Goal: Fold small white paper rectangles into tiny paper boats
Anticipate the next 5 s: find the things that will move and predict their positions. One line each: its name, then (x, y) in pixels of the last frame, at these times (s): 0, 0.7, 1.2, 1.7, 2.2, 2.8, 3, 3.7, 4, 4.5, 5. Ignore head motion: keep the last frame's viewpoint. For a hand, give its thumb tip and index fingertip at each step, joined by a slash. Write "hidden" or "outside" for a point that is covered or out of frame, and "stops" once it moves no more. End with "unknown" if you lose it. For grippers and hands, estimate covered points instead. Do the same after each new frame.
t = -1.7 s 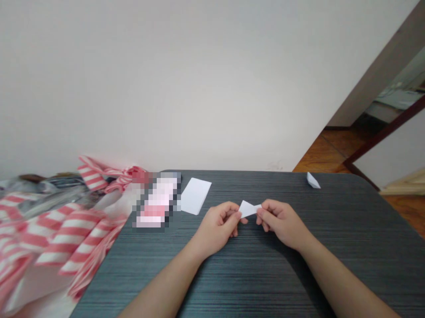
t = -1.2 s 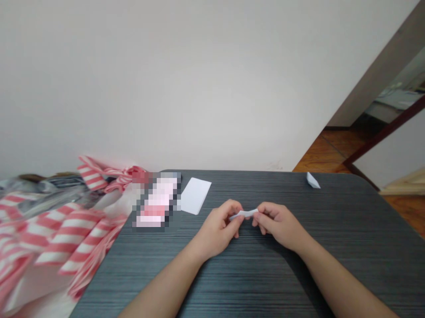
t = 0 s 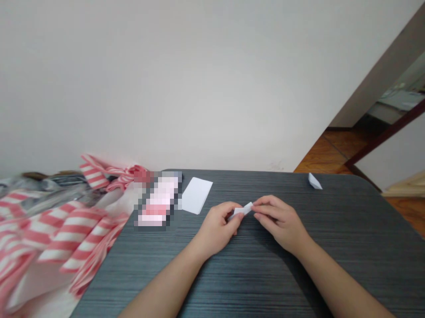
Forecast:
folded white paper: (244, 209) (246, 212) (248, 213) (245, 216) (243, 216) (243, 218) (242, 218) (242, 218) (243, 219) stops
left hand: (245, 214)/(247, 217) (246, 216)/(253, 220) (247, 219)/(255, 220) (247, 220)/(254, 221) (246, 218)/(250, 223) (248, 223)/(253, 222) (246, 221)/(251, 224) (246, 221)/(249, 225) (247, 219)/(250, 231) stops
right hand: (259, 215)/(249, 211) (255, 217)/(252, 217) (256, 213)/(253, 219) (257, 213)/(253, 219) (254, 215)/(252, 219) (256, 215)/(253, 224) (253, 218)/(252, 219) (253, 219)/(253, 227) (252, 220)/(254, 230) (251, 219)/(248, 224) (254, 220)/(248, 226)

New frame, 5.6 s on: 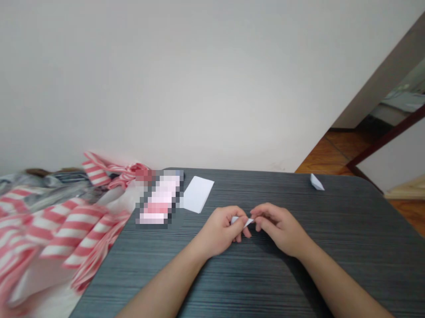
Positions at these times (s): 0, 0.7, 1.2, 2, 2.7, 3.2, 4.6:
folded white paper: (245, 221) (242, 222) (241, 223) (245, 222) (246, 232) (255, 218) (247, 211)
left hand: (249, 219)/(248, 230) (250, 222)/(251, 233) (249, 223)/(250, 233) (250, 219)/(249, 229) (246, 228)/(255, 224) (249, 223)/(251, 226) (246, 215)/(249, 215)
right hand: (256, 218)/(251, 219) (254, 221)/(256, 232) (252, 223)/(256, 233) (255, 221)/(256, 230) (256, 219)/(257, 228) (257, 214)/(255, 222) (259, 213)/(256, 210)

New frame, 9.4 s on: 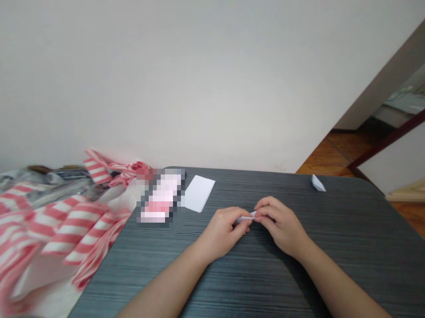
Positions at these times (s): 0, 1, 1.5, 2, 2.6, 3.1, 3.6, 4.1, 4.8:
left hand: (250, 221)/(254, 223) (250, 222)/(255, 214) (250, 218)/(254, 222) (251, 219)/(253, 222) (251, 221)/(254, 227) (249, 219)/(252, 231) stops
right hand: (258, 215)/(254, 221) (258, 217)/(256, 224) (257, 219)/(255, 220) (256, 218)/(256, 226) (256, 219)/(256, 228) (256, 220)/(252, 222) (258, 222)/(251, 228) (257, 223)/(251, 230) (257, 222)/(259, 235)

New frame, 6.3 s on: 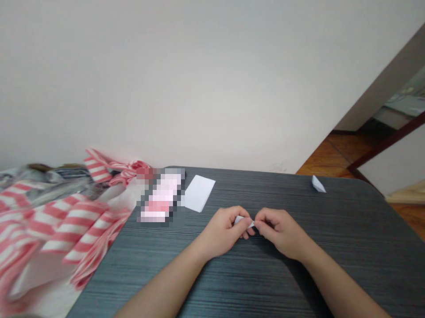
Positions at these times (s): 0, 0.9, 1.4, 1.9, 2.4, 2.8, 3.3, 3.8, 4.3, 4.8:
folded white paper: (246, 222) (252, 211) (252, 211) (252, 213) (251, 216) (251, 219) (250, 221) (250, 220) (250, 226) (252, 225)
left hand: (253, 220)/(252, 227) (243, 206)/(246, 211) (248, 213)/(248, 225) (250, 214)/(249, 225) (250, 215)/(248, 228) (250, 217)/(250, 224) (252, 218)/(250, 233) (251, 218)/(249, 233) (251, 218)/(250, 228) (253, 222)/(254, 226)
right hand: (256, 223)/(259, 233) (264, 214)/(268, 225) (264, 214)/(266, 225) (260, 219)/(265, 231) (259, 219)/(263, 230) (256, 224)/(262, 232) (258, 220)/(261, 233) (257, 220)/(261, 233) (259, 223)/(263, 234) (260, 214)/(264, 225)

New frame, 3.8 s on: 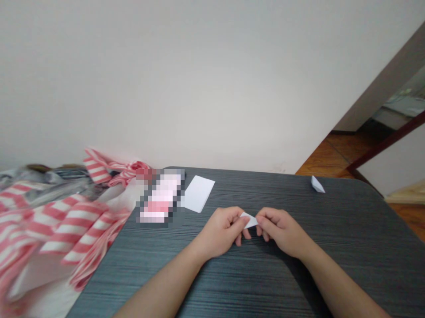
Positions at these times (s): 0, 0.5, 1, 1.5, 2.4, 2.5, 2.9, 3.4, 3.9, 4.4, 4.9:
folded white paper: (250, 220) (250, 226) (252, 225) (252, 222) (254, 227) (254, 227) (254, 221) (253, 222) (251, 220) stops
left hand: (251, 218)/(248, 233) (250, 218)/(250, 228) (253, 222)/(253, 226) (250, 217)/(250, 223) (256, 234)/(252, 231) (256, 233)/(253, 231) (253, 225)/(256, 219) (252, 220)/(254, 216) (247, 214)/(249, 209) (252, 222)/(249, 209) (253, 223)/(251, 222)
right hand: (257, 220)/(260, 233) (259, 223)/(263, 234) (259, 214)/(264, 225) (255, 221)/(258, 228) (253, 226)/(256, 229) (254, 226)/(256, 228) (259, 217)/(255, 218) (257, 220)/(249, 215) (259, 220)/(248, 216) (254, 222)/(250, 217) (255, 221)/(260, 231)

